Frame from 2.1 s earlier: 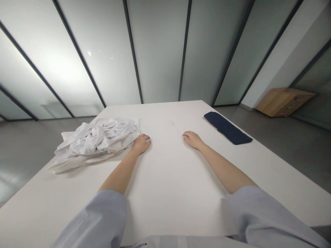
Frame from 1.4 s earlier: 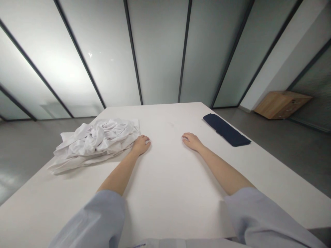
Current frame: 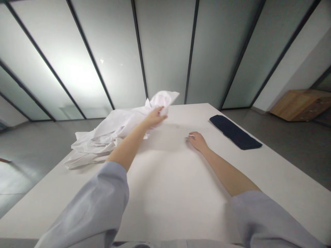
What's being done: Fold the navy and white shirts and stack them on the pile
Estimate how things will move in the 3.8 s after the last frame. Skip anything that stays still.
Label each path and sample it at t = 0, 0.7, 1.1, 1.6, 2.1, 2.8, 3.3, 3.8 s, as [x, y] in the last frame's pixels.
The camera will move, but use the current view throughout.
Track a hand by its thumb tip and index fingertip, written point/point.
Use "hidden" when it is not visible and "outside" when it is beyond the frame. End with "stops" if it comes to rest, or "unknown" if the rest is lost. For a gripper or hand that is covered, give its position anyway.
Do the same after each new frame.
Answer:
white button-up shirt: [139, 117] [160, 134] [172, 133] [172, 133] [176, 144] [174, 138] [175, 141] [171, 144]
left hand: [162, 113]/[160, 112] [170, 147]/[170, 142] [172, 145]/[172, 142] [175, 144]/[169, 140] unknown
right hand: [190, 137]/[189, 135] [184, 143]/[182, 139] [193, 138]/[195, 134] [184, 144]/[187, 147] [189, 136]/[185, 135] [189, 138]/[191, 138] [188, 142]/[187, 135] [192, 139]/[190, 138]

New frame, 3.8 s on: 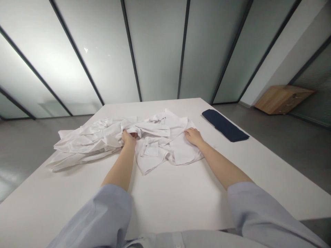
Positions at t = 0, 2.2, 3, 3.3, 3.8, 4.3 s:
white button-up shirt: [164, 139] [166, 139] [169, 146] [169, 147] stops
right hand: [186, 134]/[184, 133] [175, 131]/[176, 129] [176, 138]/[179, 134] [180, 133]/[183, 128] [181, 134]/[183, 132] [175, 132]/[178, 128]

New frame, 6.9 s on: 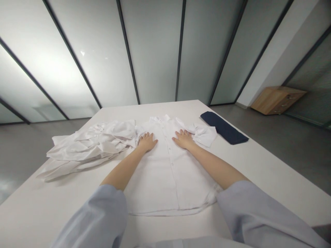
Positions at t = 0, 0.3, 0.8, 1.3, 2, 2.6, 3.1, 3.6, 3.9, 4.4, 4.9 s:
left hand: [157, 141]/[153, 135] [161, 141]/[155, 135] [157, 142]/[155, 136] [157, 143]/[156, 138] [156, 144]/[156, 138] [156, 144]/[155, 139] [157, 144]/[156, 138] [161, 139]/[160, 137] [154, 129]/[164, 136] [142, 152]/[141, 150] [128, 163]/[125, 161]
right hand: [173, 138]/[176, 133] [173, 137]/[176, 132] [174, 137]/[176, 134] [176, 138]/[177, 135] [177, 137]/[177, 135] [179, 134]/[177, 131] [207, 130]/[206, 132] unknown

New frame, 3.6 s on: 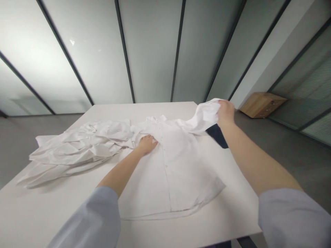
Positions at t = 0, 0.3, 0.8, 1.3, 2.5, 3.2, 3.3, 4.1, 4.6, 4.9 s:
left hand: [156, 140]/[155, 138] [150, 131]/[159, 138] [137, 155]/[136, 153] [123, 167]/[119, 165] [143, 153]/[142, 152] [146, 162]/[152, 145] [150, 161]/[155, 143] [152, 156]/[150, 148] [150, 155]/[149, 148] [147, 154]/[148, 149]

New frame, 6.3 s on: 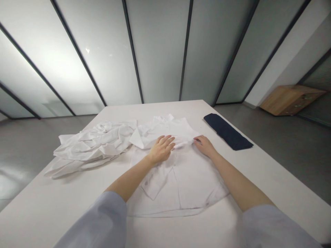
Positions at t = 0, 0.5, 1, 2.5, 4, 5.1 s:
white button-up shirt: [169, 159] [169, 161] [170, 160] [171, 160] [170, 165] [172, 166]
left hand: [169, 149]/[175, 146] [157, 148]/[160, 145] [162, 147]/[160, 136] [158, 151]/[156, 143] [153, 141]/[147, 136] [138, 141]/[140, 138]
right hand: [194, 142]/[193, 140] [186, 148]/[183, 142] [209, 135]/[207, 137] [191, 152]/[190, 145] [191, 152]/[189, 144] [194, 153]/[193, 145]

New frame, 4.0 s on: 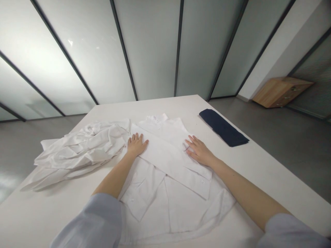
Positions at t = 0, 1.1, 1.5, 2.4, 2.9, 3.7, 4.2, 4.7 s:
white button-up shirt: [166, 165] [168, 166] [168, 168] [171, 183] [169, 178] [167, 180] stops
left hand: [147, 141]/[141, 135] [131, 142]/[133, 138] [148, 147]/[145, 139] [150, 159]/[145, 152] [148, 134]/[148, 132] [148, 138]/[152, 131] [152, 138]/[153, 134] [155, 140]/[154, 134]
right hand: [186, 151]/[184, 142] [190, 151]/[188, 143] [190, 147]/[189, 144] [182, 147]/[183, 143] [174, 130]/[173, 131] [175, 134]/[172, 132] [178, 130]/[175, 128] [171, 136]/[169, 134]

